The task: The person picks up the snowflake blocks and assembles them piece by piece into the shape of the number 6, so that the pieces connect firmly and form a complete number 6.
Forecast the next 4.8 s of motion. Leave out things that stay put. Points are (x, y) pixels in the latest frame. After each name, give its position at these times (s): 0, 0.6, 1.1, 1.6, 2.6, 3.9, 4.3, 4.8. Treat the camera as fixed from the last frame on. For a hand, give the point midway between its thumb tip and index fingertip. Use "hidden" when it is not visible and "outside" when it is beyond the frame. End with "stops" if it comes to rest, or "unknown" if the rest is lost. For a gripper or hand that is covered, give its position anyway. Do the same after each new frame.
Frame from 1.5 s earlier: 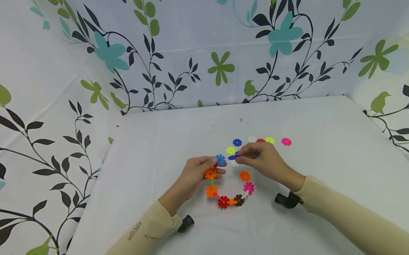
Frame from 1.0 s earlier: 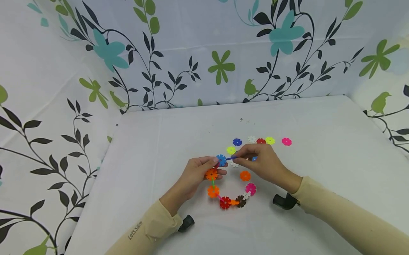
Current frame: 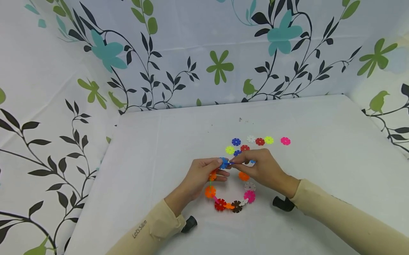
dark blue snowflake block: (229, 164) (222, 164) (222, 165) (221, 166) (219, 166) (222, 160) stops
pink snowflake block: (285, 141) (285, 141) (285, 141) (285, 141) (286, 141) (260, 151) (240, 156) (232, 159)
left hand: (222, 162) (217, 161) (218, 162) (216, 163) (216, 162) (214, 159) (215, 161) (216, 162)
right hand: (229, 165) (251, 154) (272, 154) (277, 163) (284, 142) (257, 149) (239, 155) (232, 158)

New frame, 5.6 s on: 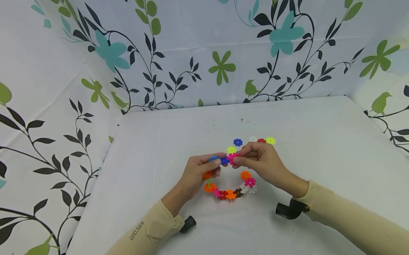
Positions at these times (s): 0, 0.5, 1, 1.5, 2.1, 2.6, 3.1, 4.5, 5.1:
multicolored chain of snowflake blocks: (210, 188) (211, 189) (208, 191) (207, 192) (207, 192) (208, 192) (208, 193) (215, 199) (216, 198)
dark blue snowflake block: (225, 161) (223, 162) (217, 164) (212, 162) (209, 162) (208, 161) (209, 162) (214, 165) (215, 165)
pink snowflake block: (233, 159) (230, 160) (225, 160) (219, 156) (217, 155) (216, 154) (217, 156) (221, 159) (222, 159)
light blue snowflake block: (255, 159) (255, 159) (255, 159) (255, 159) (255, 159) (254, 158) (255, 159) (232, 160) (232, 160)
left hand: (220, 158) (220, 157) (216, 158) (212, 156) (211, 155) (209, 155) (210, 156) (215, 159) (218, 159)
right hand: (232, 159) (231, 159) (242, 144) (258, 130) (259, 135) (251, 157) (251, 159) (232, 162) (231, 162)

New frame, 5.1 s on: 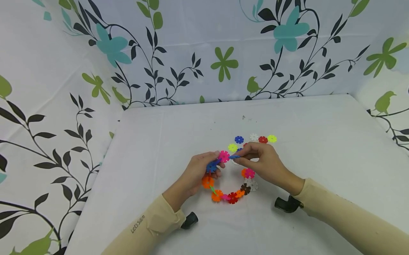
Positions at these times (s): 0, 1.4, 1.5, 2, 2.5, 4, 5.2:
multicolored chain of snowflake blocks: (217, 196) (223, 197) (220, 196) (219, 200) (220, 201) (221, 203) (225, 203)
dark blue snowflake block: (216, 162) hidden hidden (212, 166) (213, 168) (209, 171) (211, 172)
pink snowflake block: (224, 157) (230, 159) (229, 159) (219, 161) (219, 163) (214, 163) hidden
light blue snowflake block: (234, 157) (238, 161) (237, 161) (228, 159) (229, 160) (223, 160) (227, 160)
neon yellow snowflake block: (272, 139) (272, 139) (272, 139) (272, 139) (272, 139) (271, 143) (238, 156)
left hand: (219, 156) (228, 158) (228, 157) (222, 155) (224, 156) (218, 155) (222, 158)
right hand: (233, 160) (234, 165) (235, 164) (264, 125) (272, 125) (270, 146) (238, 155)

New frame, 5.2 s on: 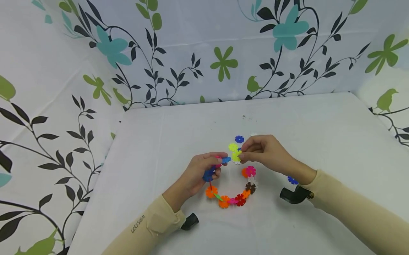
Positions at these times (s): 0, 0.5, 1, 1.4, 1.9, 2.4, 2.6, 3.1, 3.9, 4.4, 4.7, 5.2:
pink snowflake block: hidden (217, 157) (217, 157) (218, 158) (218, 157) (218, 159) (218, 158) (215, 161) (210, 166) stops
light blue snowflake block: (226, 160) (226, 161) (227, 159) (227, 159) (228, 159) (228, 161) (228, 162) (223, 161) (215, 161) hidden hidden hidden
neon yellow snowflake block: (236, 156) (234, 156) (234, 156) (235, 157) (236, 158) (234, 159) (234, 160) (231, 159) (222, 156) (220, 155) stops
right hand: (237, 155) (234, 154) (236, 155) (236, 157) (237, 159) (236, 160) (236, 160) (246, 144) (266, 115) (270, 122) (268, 127) (262, 136)

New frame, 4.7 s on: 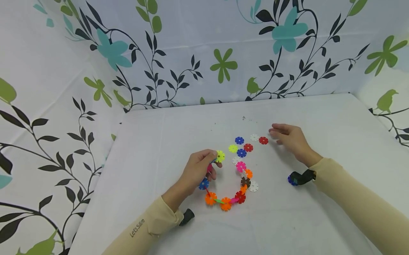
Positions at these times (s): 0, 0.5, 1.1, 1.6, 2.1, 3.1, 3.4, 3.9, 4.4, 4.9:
multicolored chain of snowflake blocks: (226, 204) (228, 203) (228, 203) (228, 203) (230, 203) (233, 203) (234, 203) (237, 202) stops
red snowflake block: (263, 140) (263, 140) (264, 144) (254, 147) (235, 157) (230, 157) (231, 159) (230, 160) (229, 159) (227, 157)
right hand: (267, 128) (261, 137) (260, 144) (252, 147) (235, 157) (230, 161) (230, 162) (230, 163) (233, 156) (238, 162)

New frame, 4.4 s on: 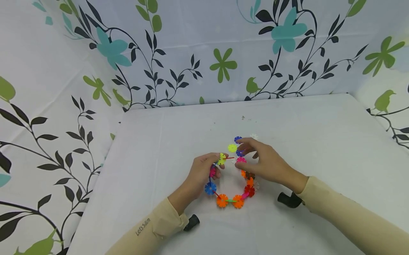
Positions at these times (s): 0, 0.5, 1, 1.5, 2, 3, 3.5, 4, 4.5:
multicolored chain of snowflake blocks: (238, 202) (238, 202) (237, 201) (236, 199) (235, 197) (236, 196) (237, 198) (238, 198) (233, 192)
pink snowflake block: (213, 172) (211, 172) (211, 173) (210, 173) (210, 174) (211, 173) (212, 173) (213, 168) (207, 166)
left hand: (219, 156) (218, 154) (220, 161) (220, 161) (222, 161) (223, 164) (222, 159) (215, 173) (209, 169)
right hand: (233, 156) (238, 161) (237, 166) (236, 162) (234, 161) (233, 164) (235, 163) (239, 165) (243, 158)

